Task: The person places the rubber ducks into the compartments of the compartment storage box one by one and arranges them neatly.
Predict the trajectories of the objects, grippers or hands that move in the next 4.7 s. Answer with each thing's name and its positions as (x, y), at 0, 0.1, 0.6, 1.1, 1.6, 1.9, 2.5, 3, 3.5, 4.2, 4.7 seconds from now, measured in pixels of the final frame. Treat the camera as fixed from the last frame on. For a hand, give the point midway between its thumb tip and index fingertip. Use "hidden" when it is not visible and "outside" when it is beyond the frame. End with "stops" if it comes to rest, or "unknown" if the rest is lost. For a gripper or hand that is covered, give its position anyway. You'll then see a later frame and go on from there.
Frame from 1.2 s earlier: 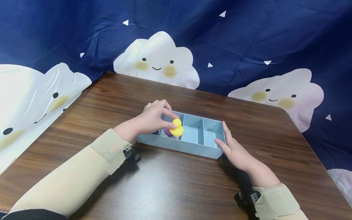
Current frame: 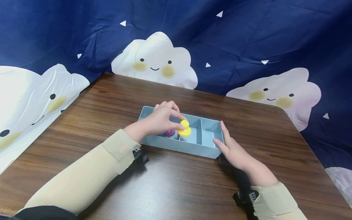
yellow rubber duck: (185, 129) (186, 129) (190, 132) stops
left hand: (189, 125) (190, 125) (194, 128) (194, 130) stops

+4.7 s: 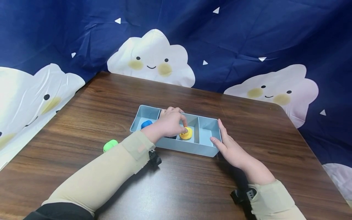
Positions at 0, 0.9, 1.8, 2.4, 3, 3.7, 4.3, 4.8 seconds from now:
left hand: (191, 130) (191, 130) (186, 123) (144, 121) (119, 137) (115, 147) stops

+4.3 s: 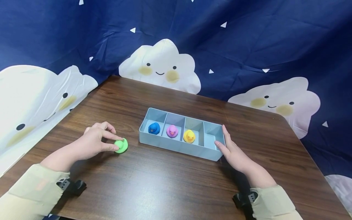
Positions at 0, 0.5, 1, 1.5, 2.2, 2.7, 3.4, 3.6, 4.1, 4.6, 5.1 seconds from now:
green rubber duck: (121, 145) (121, 146) (124, 145) (124, 142) (133, 138) (139, 137) (146, 134) (148, 132) (154, 130) (159, 129) (173, 131)
left hand: (125, 145) (127, 146) (129, 144) (129, 141) (139, 137) (146, 136) (152, 133) (154, 132) (161, 129) (166, 128) (180, 131)

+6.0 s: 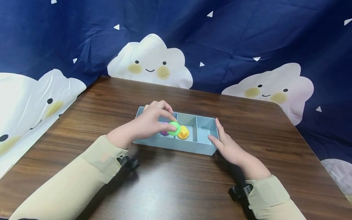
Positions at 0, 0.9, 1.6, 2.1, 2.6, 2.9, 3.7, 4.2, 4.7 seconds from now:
green rubber duck: (174, 128) (192, 126) (201, 126) (203, 127) (207, 130) (207, 132) (204, 136) (204, 136) hidden
left hand: (180, 128) (199, 125) (208, 125) (210, 125) (214, 129) (215, 132) (212, 135) (213, 136) unknown

